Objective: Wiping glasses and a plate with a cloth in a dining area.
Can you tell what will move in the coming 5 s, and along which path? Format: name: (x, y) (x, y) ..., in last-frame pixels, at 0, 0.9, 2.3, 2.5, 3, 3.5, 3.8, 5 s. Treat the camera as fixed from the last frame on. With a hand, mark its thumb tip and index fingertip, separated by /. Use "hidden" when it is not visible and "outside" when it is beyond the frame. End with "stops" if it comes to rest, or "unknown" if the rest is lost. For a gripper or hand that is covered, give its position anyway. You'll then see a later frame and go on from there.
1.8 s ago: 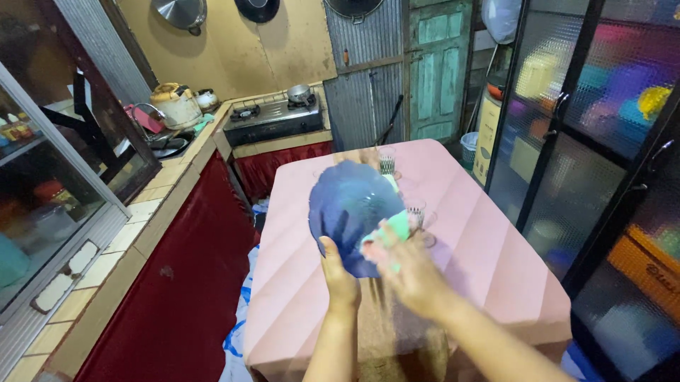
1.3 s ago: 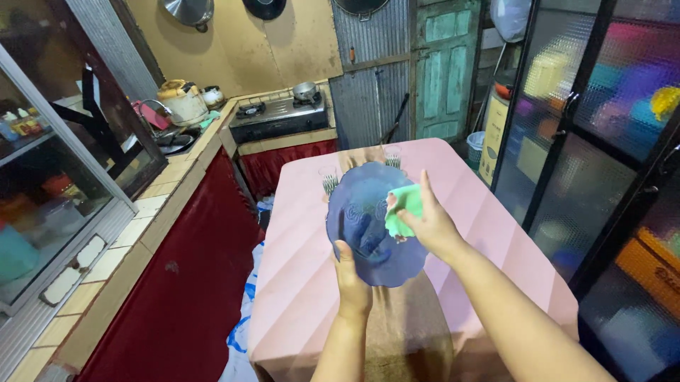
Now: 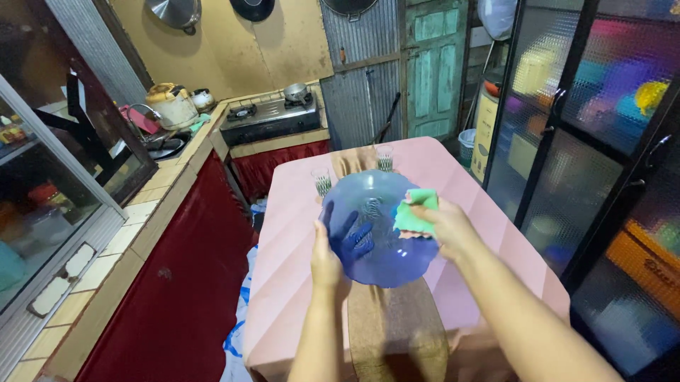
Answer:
blue scalloped glass plate: (379, 228) (386, 225) (381, 228) (379, 232) (349, 219) (360, 225) (338, 225) (365, 233)
green and pink cloth: (415, 213) (413, 192) (354, 214) (366, 189) (359, 238) (357, 213) (357, 249) (354, 187)
left hand: (311, 222)/(330, 201) (320, 221)/(341, 199) (316, 225)/(339, 206) (318, 225)/(342, 207) (289, 229)/(313, 210) (302, 225)/(326, 211) (282, 232)/(303, 211) (304, 227)/(327, 207)
right hand: (413, 208)/(405, 205) (410, 183)/(442, 139) (336, 254)/(327, 211) (346, 223)/(341, 183) (352, 274)/(331, 243) (337, 249)/(337, 212) (355, 289)/(332, 256) (338, 222)/(336, 182)

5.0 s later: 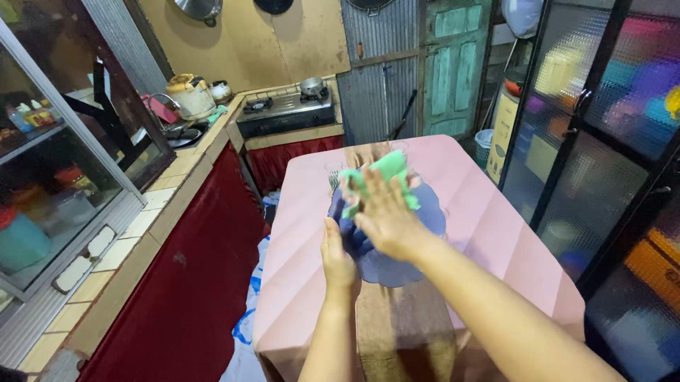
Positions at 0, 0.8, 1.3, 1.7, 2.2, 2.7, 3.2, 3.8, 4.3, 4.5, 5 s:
blue scalloped glass plate: (387, 229) (355, 211) (372, 228) (367, 223) (379, 221) (351, 219) (357, 220) (381, 227) (344, 217) (334, 220) (334, 214)
green and pink cloth: (377, 181) (388, 219) (400, 214) (400, 215) (414, 215) (388, 227) (391, 197) (368, 177) (348, 257) (375, 214) (369, 215)
left hand: (325, 219)/(349, 200) (301, 223)/(310, 198) (311, 213)/(332, 196) (302, 217)/(321, 197) (303, 214)/(335, 195) (303, 224)/(316, 203) (307, 226)/(319, 203) (324, 220)/(348, 197) (287, 223)/(312, 198) (280, 224)/(296, 202) (281, 229)/(289, 205)
right hand: (358, 217)/(359, 175) (398, 212)/(392, 203) (411, 203)/(407, 197) (413, 203)/(405, 198) (420, 199)/(409, 193) (378, 255)/(380, 224) (383, 224)/(381, 184) (348, 209)/(351, 168) (342, 305)/(323, 257) (371, 249)/(364, 216) (395, 207)/(372, 201)

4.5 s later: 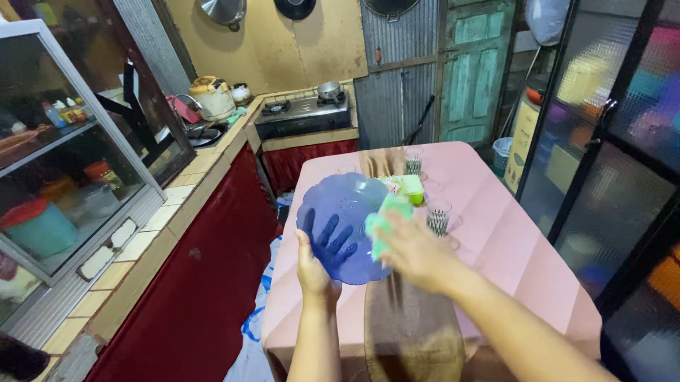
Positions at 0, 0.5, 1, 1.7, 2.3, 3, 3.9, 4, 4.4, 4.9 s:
blue scalloped glass plate: (347, 228) (347, 222) (370, 227) (349, 231) (358, 240) (328, 239) (118, 292) (95, 299) (82, 267) (138, 201)
green and pink cloth: (388, 223) (382, 223) (368, 255) (373, 263) (381, 201) (376, 236) (181, 285) (158, 292) (139, 263) (179, 199)
left hand: (294, 231)/(310, 209) (295, 235)/(303, 211) (317, 231)/(326, 211) (303, 237)/(312, 216) (304, 241)/(319, 223) (267, 259)/(281, 235) (43, 331)/(66, 307) (17, 335)/(44, 309) (9, 296)/(32, 275) (88, 220)/(101, 208)
right hand: (383, 258)/(377, 224) (409, 217)/(385, 209) (406, 231)/(371, 232) (363, 289)/(348, 260) (370, 216)/(382, 178) (372, 220)/(368, 221) (172, 272)/(175, 272) (150, 279)/(152, 280) (132, 251)/(134, 246) (175, 190)/(176, 188)

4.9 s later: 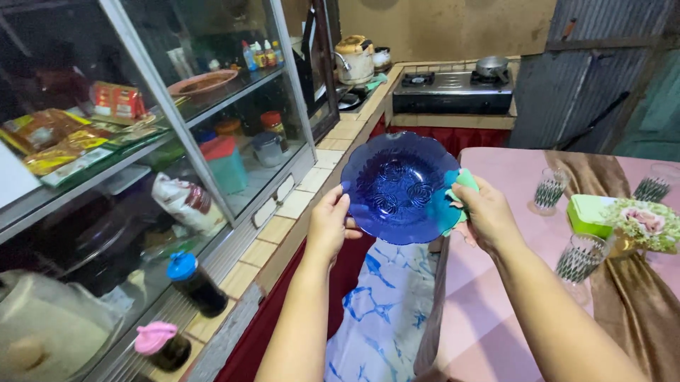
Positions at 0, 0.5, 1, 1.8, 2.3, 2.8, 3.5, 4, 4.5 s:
blue scalloped glass plate: (402, 188) (379, 144) (386, 131) (447, 98) (461, 84) (472, 74) (504, 68) (508, 58) (529, 54)
green and pink cloth: (454, 198) (418, 155) (417, 145) (476, 109) (487, 94) (495, 82) (524, 77) (524, 66) (541, 62)
left hand: (347, 196)/(352, 184) (335, 148)/(344, 142) (348, 130)/(358, 125) (411, 98)/(419, 94) (430, 83)/(439, 80) (446, 73)/(454, 71) (477, 67)/(486, 65) (485, 56)/(494, 54) (507, 54)/(516, 54)
right hand: (457, 188)/(448, 183) (420, 144)/(416, 141) (422, 133)/(421, 133) (480, 100)/(479, 101) (490, 85)/(490, 87) (497, 74)/(496, 78) (527, 69)/(527, 71) (527, 59)/(527, 61) (544, 55)/(545, 58)

